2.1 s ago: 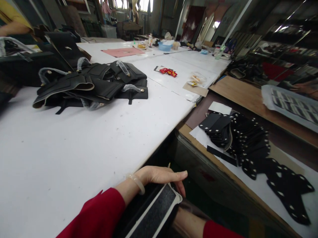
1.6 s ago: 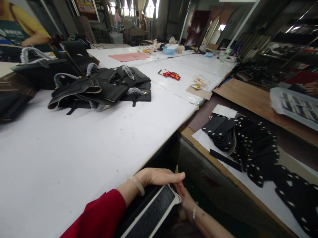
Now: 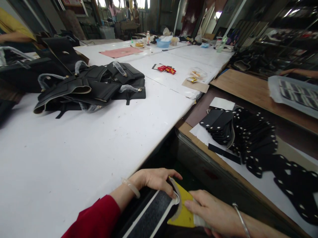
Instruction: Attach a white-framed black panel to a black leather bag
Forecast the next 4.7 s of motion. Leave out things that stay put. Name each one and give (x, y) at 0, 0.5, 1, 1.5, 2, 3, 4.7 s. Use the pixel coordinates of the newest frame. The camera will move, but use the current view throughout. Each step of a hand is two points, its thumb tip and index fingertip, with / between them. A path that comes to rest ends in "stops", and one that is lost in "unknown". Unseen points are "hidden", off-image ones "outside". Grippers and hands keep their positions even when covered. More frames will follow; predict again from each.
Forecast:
black leather bag with white-framed panel: (151, 215) (150, 214) (150, 213) (149, 213) (137, 230) outside (148, 237)
yellow forked scraper with taped handle: (191, 214) (189, 214) (188, 214) (184, 210) (173, 217) (205, 212) (161, 176)
left hand: (177, 207)/(183, 180) (176, 203)/(182, 176) (174, 203)/(182, 174) (170, 199)/(181, 170) (180, 190)/(175, 180) (173, 196)/(171, 178) (162, 187)/(165, 194)
right hand: (186, 202)/(187, 211) (183, 204)/(184, 213) (182, 204)/(182, 213) (175, 200)/(179, 211) (169, 198)/(167, 226) (196, 210)/(182, 203) (154, 174)/(155, 179)

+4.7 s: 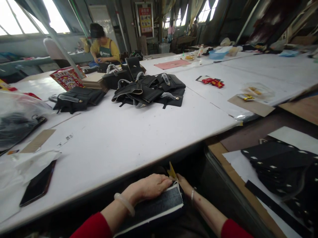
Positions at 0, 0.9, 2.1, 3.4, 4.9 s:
black leather bag with white-framed panel: (151, 209) (153, 206) (154, 210) (152, 209) (133, 214)
yellow forked scraper with taped handle: (175, 178) (187, 177) (190, 185) (197, 193) (162, 183)
left hand: (173, 181)/(173, 191) (171, 182)/(177, 171) (172, 185)/(175, 186) (171, 187)/(176, 183) (101, 216)/(116, 200)
right hand: (169, 173)/(169, 178) (173, 167)/(182, 171) (174, 170)/(184, 178) (190, 174)/(195, 194) (151, 179)/(160, 181)

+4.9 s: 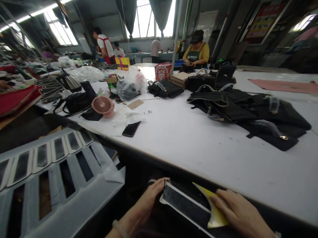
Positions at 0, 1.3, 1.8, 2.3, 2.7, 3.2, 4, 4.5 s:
black leather bag with white-framed panel: (188, 208) (186, 201) (184, 201) (182, 200) (179, 196) (177, 194) (181, 200) (183, 205)
yellow forked scraper with taped handle: (223, 213) (174, 174) (170, 171) (169, 171) (168, 171) (168, 170) (171, 174) (174, 177)
left hand: (165, 183)/(171, 181) (166, 180)/(172, 188) unknown
right hand: (212, 197)/(218, 209) (161, 169)/(170, 171) (157, 169)/(166, 171) (156, 170)/(165, 171) (156, 171)/(164, 170) (155, 173)/(164, 172) (157, 173)/(166, 174) (159, 173)/(169, 178)

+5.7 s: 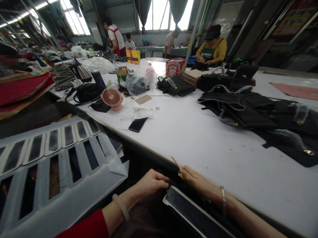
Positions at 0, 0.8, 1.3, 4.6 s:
black leather bag with white-framed panel: (198, 214) (195, 214) (193, 214) (213, 222)
yellow forked scraper with taped handle: (182, 173) (177, 177) (174, 179) (167, 220)
left hand: (171, 188)/(176, 188) (168, 188)/(174, 191) (168, 188)/(177, 188) (179, 167)/(189, 183)
right hand: (181, 171)/(180, 179) (169, 181)/(170, 184) (168, 183)/(171, 185) (167, 199)/(152, 222)

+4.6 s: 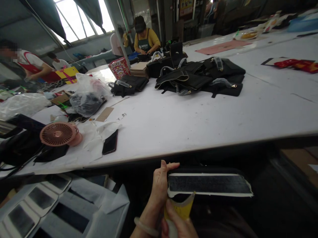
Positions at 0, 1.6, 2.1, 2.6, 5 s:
black leather bag with white-framed panel: (209, 184) (214, 179) (216, 184) (199, 187) (209, 195)
yellow forked scraper with taped handle: (178, 216) hidden hidden hidden (217, 127)
left hand: (163, 159)/(180, 165) (173, 159)/(180, 167) (178, 159)/(180, 170) (162, 189)/(160, 173) unknown

